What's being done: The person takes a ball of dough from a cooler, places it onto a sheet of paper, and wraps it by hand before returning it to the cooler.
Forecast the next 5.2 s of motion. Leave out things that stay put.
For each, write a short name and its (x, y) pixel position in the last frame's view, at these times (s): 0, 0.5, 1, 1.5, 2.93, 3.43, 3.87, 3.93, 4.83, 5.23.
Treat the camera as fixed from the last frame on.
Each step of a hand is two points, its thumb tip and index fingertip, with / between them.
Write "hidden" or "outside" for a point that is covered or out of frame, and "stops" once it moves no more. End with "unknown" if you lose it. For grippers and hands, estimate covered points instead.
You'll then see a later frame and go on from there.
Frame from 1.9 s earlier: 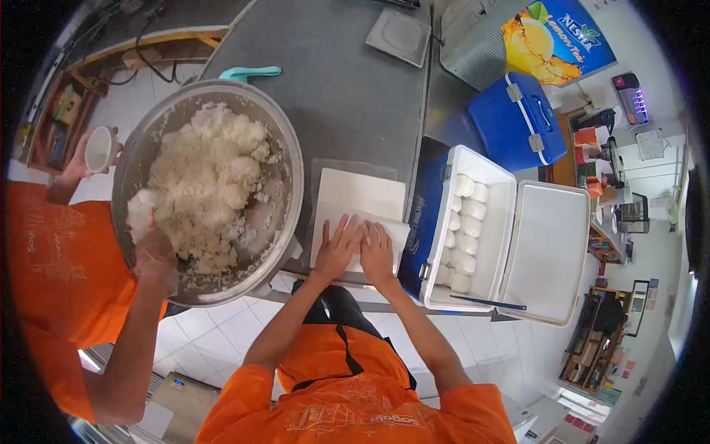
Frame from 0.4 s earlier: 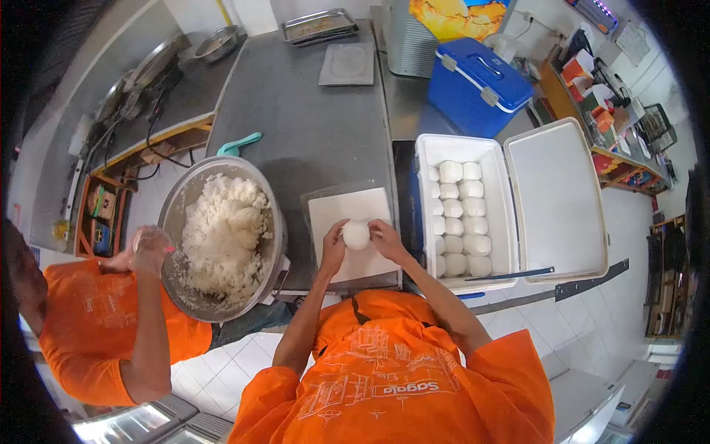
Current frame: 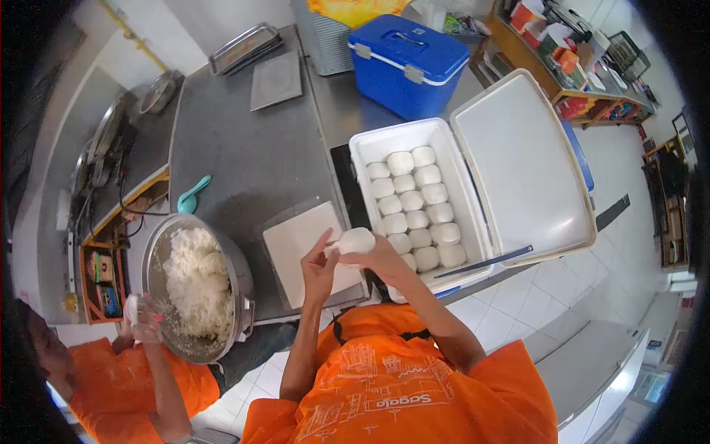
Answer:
paper-wrapped rice ball: (356, 242) (394, 234) (408, 180) stops
left hand: (333, 249)/(329, 230) (364, 258)/(354, 248) (325, 297)/(323, 288) (318, 297)/(316, 293) (305, 299)/(305, 294) (311, 261)/(317, 250) (266, 270)/(277, 261) (291, 273)/(288, 268) (318, 284)/(310, 265) (310, 282)/(302, 265)
right hand: (349, 251)/(344, 242) (395, 239)/(392, 220) (409, 178)/(408, 188) (353, 250)/(355, 242) (336, 282)/(333, 278) (340, 282)/(335, 279) (330, 251)/(336, 251) (334, 246)/(341, 250) (296, 237)/(295, 236) (308, 271)/(304, 266)

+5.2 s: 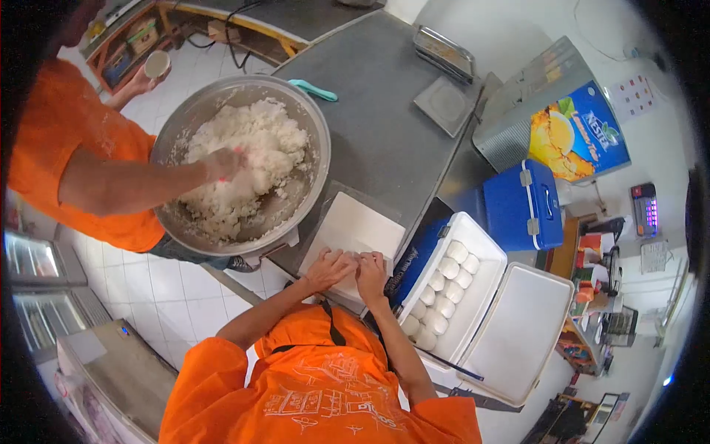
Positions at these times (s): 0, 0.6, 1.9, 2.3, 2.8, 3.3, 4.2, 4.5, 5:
paper-wrapped rice ball: (353, 262) (352, 252) (388, 273) (412, 282) (440, 285) (427, 273) (441, 281) stops
left hand: (344, 269)/(356, 254) (339, 248)/(344, 239) (376, 266)/(389, 253) (405, 274)/(407, 269) (353, 286)/(357, 271) (330, 292)/(335, 289) (357, 266)/(374, 261) (355, 261)/(371, 253) (349, 275)/(357, 258)
right hand: (356, 263)/(355, 256) (367, 258)/(370, 252) (385, 271)/(385, 263) (408, 289)/(430, 277) (453, 286)/(439, 284) (421, 272)/(429, 279) (360, 297)/(365, 294) (380, 278)/(379, 279) (385, 270)/(389, 268)

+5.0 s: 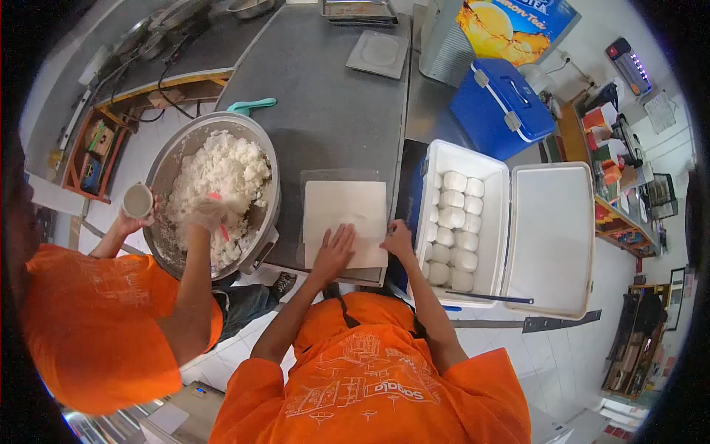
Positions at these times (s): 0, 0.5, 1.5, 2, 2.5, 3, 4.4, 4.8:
paper-wrapped rice ball: (347, 228) (345, 220) (349, 219) (349, 230) (347, 234) (368, 230) (445, 235) (449, 235)
left hand: (348, 248)/(347, 229) (358, 249)/(355, 224) (333, 213)/(334, 201) (333, 235)/(332, 220) (334, 229)/(338, 219) (357, 230)/(359, 218) (332, 273)/(336, 264) (331, 264)/(334, 260)
right hand: (385, 230)/(389, 226) (358, 192)/(359, 191) (363, 212)/(365, 210) (369, 230)/(365, 225) (358, 232)/(357, 225) (358, 232)/(359, 225) (451, 248)/(449, 248) (368, 258)/(371, 246)

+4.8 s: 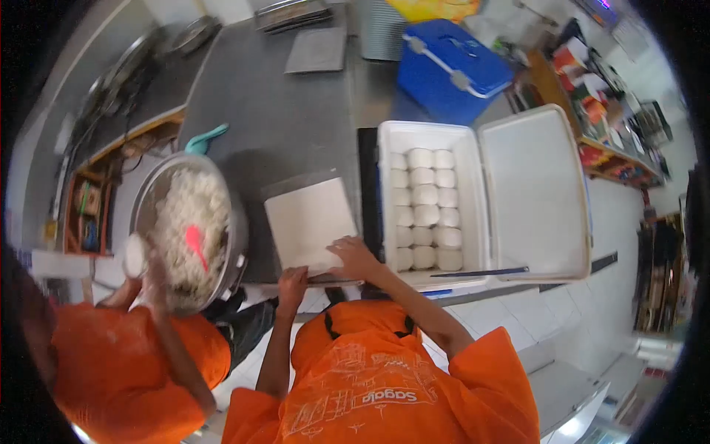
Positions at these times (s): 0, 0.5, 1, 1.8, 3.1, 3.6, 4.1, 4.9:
paper-wrapped rice ball: hidden hidden (310, 232) (307, 225) (305, 234) (306, 239) (325, 227) (432, 237)
left hand: (304, 272)/(306, 268) (286, 238)/(299, 225) (285, 239)/(279, 227) (322, 253)/(309, 228) (296, 250)/(294, 238) (293, 240)/(292, 229) (307, 234)/(307, 217) (332, 272)/(327, 251)
right hand: (334, 260)/(336, 248) (330, 262)/(331, 258) (333, 220)/(342, 224) (324, 202)/(324, 189) (321, 241)/(318, 232) (318, 228)/(314, 220) (323, 231)/(325, 215) (419, 241)/(430, 231)

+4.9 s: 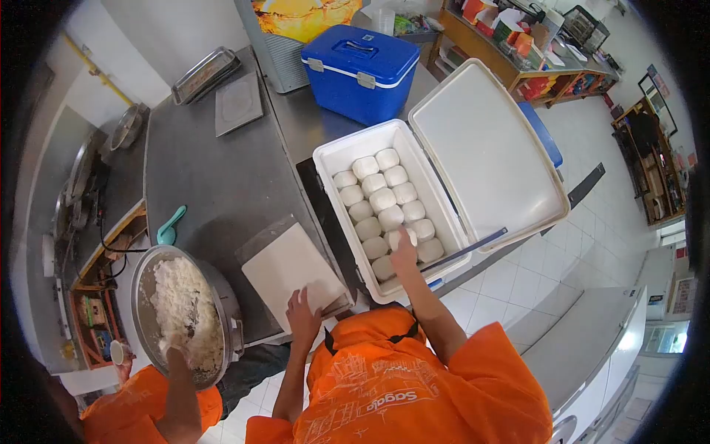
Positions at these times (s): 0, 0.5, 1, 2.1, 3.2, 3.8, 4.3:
left hand: (319, 306)/(307, 290) (307, 317)/(306, 311) (303, 312)/(303, 311) (296, 317)/(296, 311) stops
right hand: (391, 246)/(399, 232) (404, 239)/(413, 240) (311, 304)/(309, 297) unknown

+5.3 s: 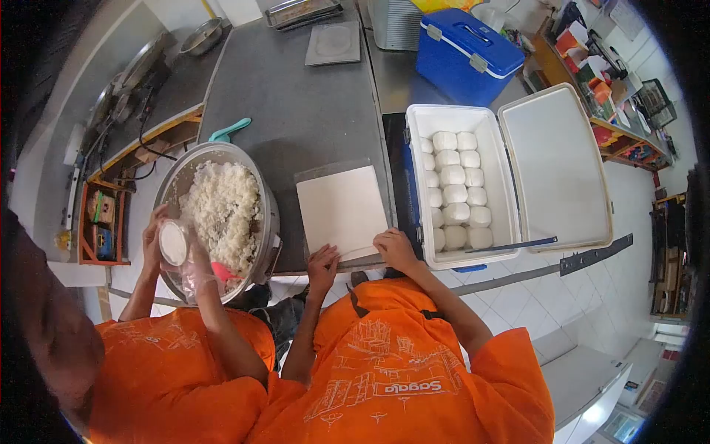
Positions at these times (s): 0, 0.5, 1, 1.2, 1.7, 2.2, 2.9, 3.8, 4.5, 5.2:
paper-wrapped rice ball: hidden hidden hidden (343, 202) (344, 215) (340, 210) (334, 220) (335, 221) (343, 220) (448, 215)
left hand: (337, 256)/(337, 251) (340, 210)/(353, 199) (341, 225)/(352, 214) (334, 208)/(342, 198) (313, 214)/(311, 214) (344, 232)/(337, 213) (340, 230)/(335, 213) (326, 232)/(324, 220) (340, 222)/(335, 206) (423, 209)/(427, 202)
right hand: (378, 244)/(378, 244) (378, 243)/(377, 241) (369, 211)/(374, 211) (371, 236)/(374, 234) (368, 201)/(373, 201) (361, 183)/(370, 169) (341, 218)/(332, 208) (356, 221)/(350, 211) (354, 207)/(351, 204) (443, 210)/(437, 208)

